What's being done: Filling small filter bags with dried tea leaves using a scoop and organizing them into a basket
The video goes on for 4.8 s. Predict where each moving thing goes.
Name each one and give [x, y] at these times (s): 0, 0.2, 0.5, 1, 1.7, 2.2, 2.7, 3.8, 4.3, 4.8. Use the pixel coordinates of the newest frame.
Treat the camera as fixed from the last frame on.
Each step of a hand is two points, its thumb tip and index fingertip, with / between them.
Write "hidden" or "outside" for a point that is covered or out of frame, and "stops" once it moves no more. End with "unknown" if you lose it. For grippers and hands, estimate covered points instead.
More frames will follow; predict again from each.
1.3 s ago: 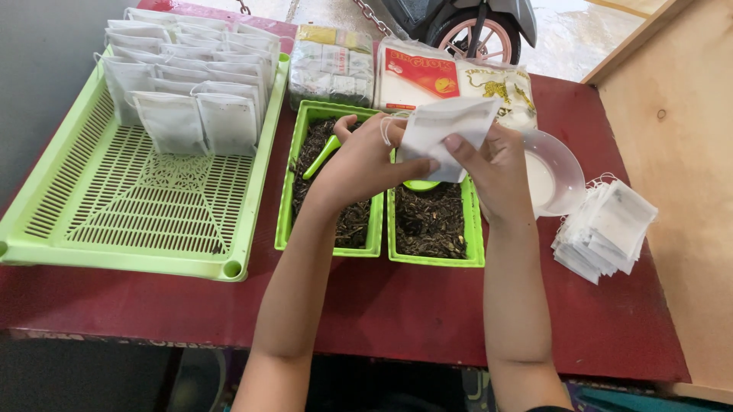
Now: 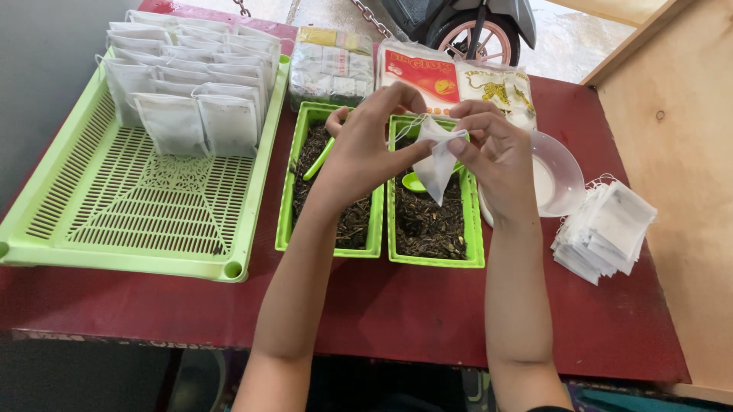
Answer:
white drawstring filter bag: [436, 158] [443, 158] [436, 167] [425, 158] [422, 165] [433, 160] [419, 145] [418, 145] [418, 147] [411, 145]
green plastic scoop: [421, 181] [421, 181] [421, 181] [421, 181] [421, 181] [421, 181] [439, 175] [422, 171] [430, 174] [454, 147]
left hand: [432, 149]/[424, 114] [435, 150]/[423, 127] [436, 143]/[437, 137] [438, 143]/[439, 130] [432, 145]/[431, 140] [419, 199]/[410, 171] [398, 177]/[384, 158] [397, 176]/[384, 155] [396, 177]/[384, 155] [386, 176]/[375, 156]
right hand: [448, 140]/[452, 133] [446, 142]/[458, 135] [441, 146]/[456, 139] [444, 143]/[452, 134] [439, 145]/[445, 137] [467, 140]/[466, 131] [461, 166]/[467, 154] [455, 153]/[452, 147] [440, 174]/[449, 170] [475, 127]/[479, 128]

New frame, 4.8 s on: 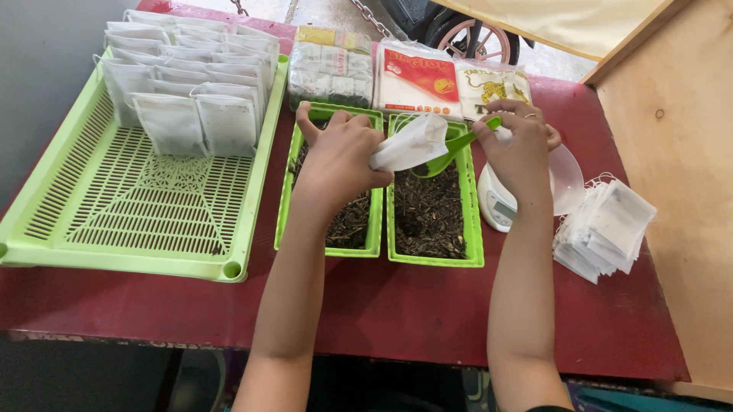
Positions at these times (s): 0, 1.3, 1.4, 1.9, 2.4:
green plastic scoop: [454, 147] [502, 107] [498, 111] [443, 166] [439, 174]
left hand: [385, 176]/[374, 155] [400, 186]/[376, 177] [397, 179]/[374, 176] [388, 178]/[368, 166] [405, 177]/[382, 167]
right hand: [474, 126]/[478, 127] [553, 113]/[542, 108] [539, 98]/[537, 102] [455, 150]/[459, 149] [409, 175]/[415, 164]

